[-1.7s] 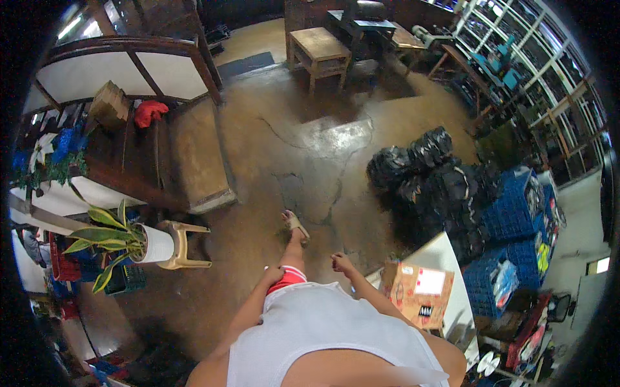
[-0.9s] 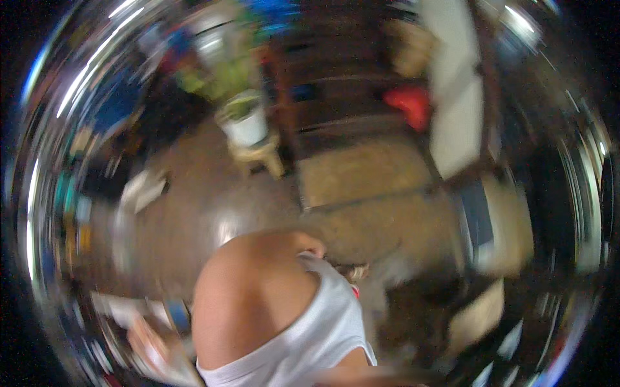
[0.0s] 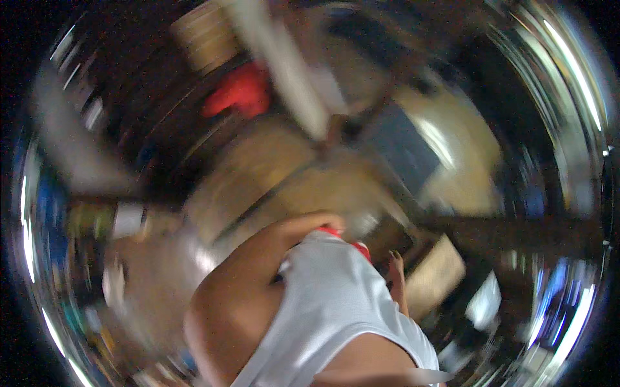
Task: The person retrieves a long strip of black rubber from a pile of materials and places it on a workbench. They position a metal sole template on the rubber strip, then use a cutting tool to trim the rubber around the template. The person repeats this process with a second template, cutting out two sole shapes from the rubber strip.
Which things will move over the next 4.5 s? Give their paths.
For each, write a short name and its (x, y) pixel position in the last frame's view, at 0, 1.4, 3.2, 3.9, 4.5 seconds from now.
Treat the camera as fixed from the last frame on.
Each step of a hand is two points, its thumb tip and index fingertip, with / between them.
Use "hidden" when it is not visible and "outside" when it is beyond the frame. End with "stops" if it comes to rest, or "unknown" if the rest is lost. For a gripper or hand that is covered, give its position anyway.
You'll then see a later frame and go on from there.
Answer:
left hand: (343, 222)/(340, 220) (448, 153)/(444, 153) unknown
right hand: (389, 252)/(390, 251) (436, 202)/(435, 203) (570, 260)/(570, 261) (578, 264)/(579, 264) (528, 251)/(524, 252)

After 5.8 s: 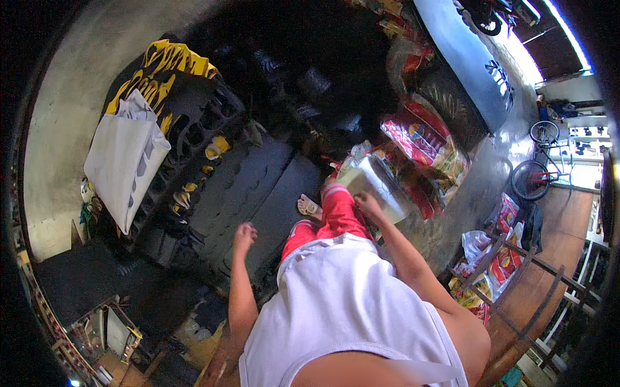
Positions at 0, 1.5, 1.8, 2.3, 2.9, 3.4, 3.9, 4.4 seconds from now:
left hand: (248, 225)/(251, 225) (250, 133)/(249, 139) (248, 106)/(249, 111) (243, 125)/(244, 130) (234, 118)/(236, 122) (216, 76)/(221, 80) (208, 50)/(212, 53) (209, 58)/(204, 56)
right hand: (354, 197)/(355, 197) (361, 162)/(358, 165) (341, 137)/(340, 141) (354, 108)/(353, 110) (326, 112)/(327, 115) (260, 8)/(262, 9) (242, 27)/(245, 22) (245, 25)/(250, 23)

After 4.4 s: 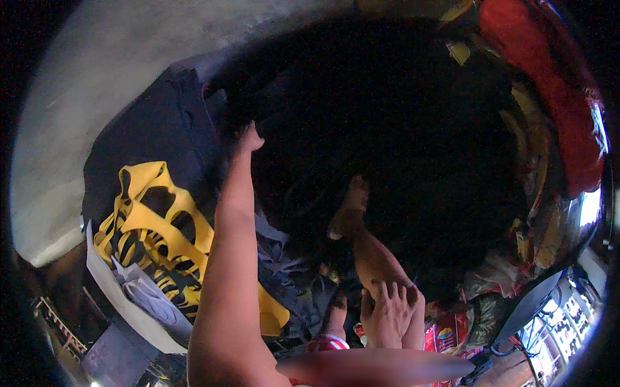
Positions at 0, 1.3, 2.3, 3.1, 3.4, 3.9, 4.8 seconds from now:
long black tire-tread rubber strip: hidden (271, 160) (156, 325) hidden (506, 385) (429, 350) (429, 350)
left hand: (262, 139)/(252, 122) (167, 367)/(145, 327) unknown
right hand: (370, 293)/(380, 283) (426, 317)/(423, 315) (393, 359)/(391, 355) outside outside (309, 373)/(310, 370) (413, 358)/(414, 353)

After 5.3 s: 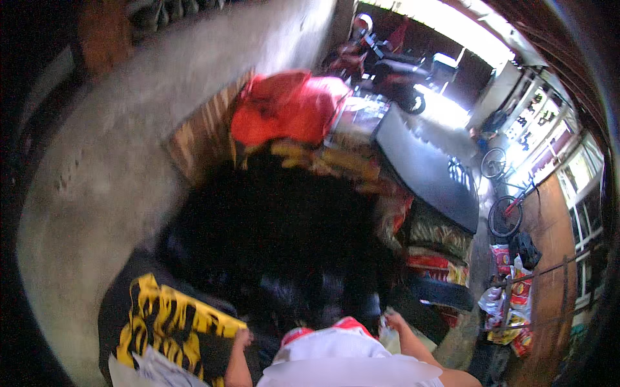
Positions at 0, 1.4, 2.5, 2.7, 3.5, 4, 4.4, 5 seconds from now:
left hand: (249, 327)/(252, 332) (224, 106)/(223, 109) (297, 235)/(297, 244) (275, 221)/(276, 225) (280, 219)/(280, 225) (284, 236)/(283, 240) (278, 236)/(274, 236) (311, 251)/(305, 255)
right hand: (383, 315)/(383, 317) (392, 73)/(392, 76) (394, 16)/(396, 16) (396, 11)/(399, 11) unknown

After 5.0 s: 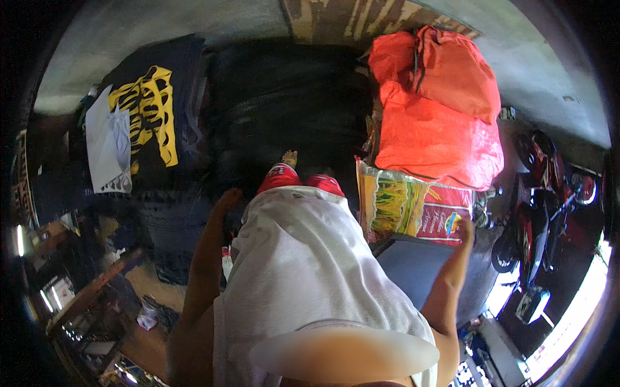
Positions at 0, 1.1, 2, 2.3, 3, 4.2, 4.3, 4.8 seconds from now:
wide black tire-tread rubber strip: hidden hidden hidden hidden (286, 87) (278, 99) (279, 96) (290, 79)
left hand: (244, 195)/(243, 189) (234, 121)/(233, 118) (259, 121)/(259, 119) (312, 108)/(315, 96) (262, 74)/(266, 62) (239, 109)/(238, 94) (246, 102)/(249, 84) (243, 85)/(259, 64)
right hand: (457, 216)/(457, 217) (279, 205)/(301, 201) (416, 119)/(429, 119) (416, 112)/(437, 112) stops

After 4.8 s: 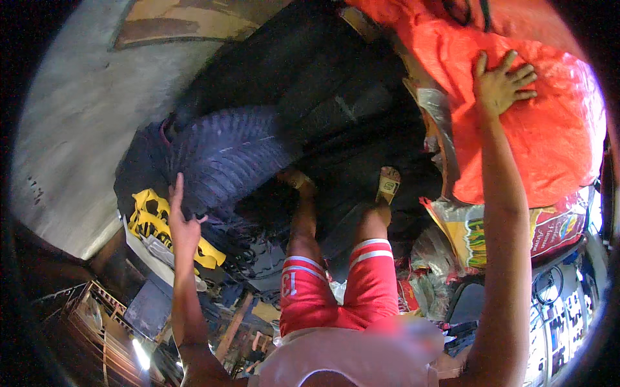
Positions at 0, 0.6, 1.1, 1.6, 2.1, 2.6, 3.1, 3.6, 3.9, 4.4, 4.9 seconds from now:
wide black tire-tread rubber strip: (232, 155) (92, 124) (208, 93) hidden hidden hidden hidden hidden hidden hidden hidden
black rubber strip with sole-shaped cutouts: hidden hidden hidden (267, 151) (254, 146) (246, 257) outside outside (351, 359) (381, 364) (363, 380)
right hand: (480, 51)/(513, 47) (474, 49)/(504, 44) (486, 53)/(519, 44) (403, 274)/(410, 256) (397, 262)/(396, 258) (476, 278)/(474, 276) (429, 214)/(426, 210) (399, 172)/(399, 170) (370, 196)/(376, 191) (299, 233)/(303, 218) (323, 248)/(328, 236)

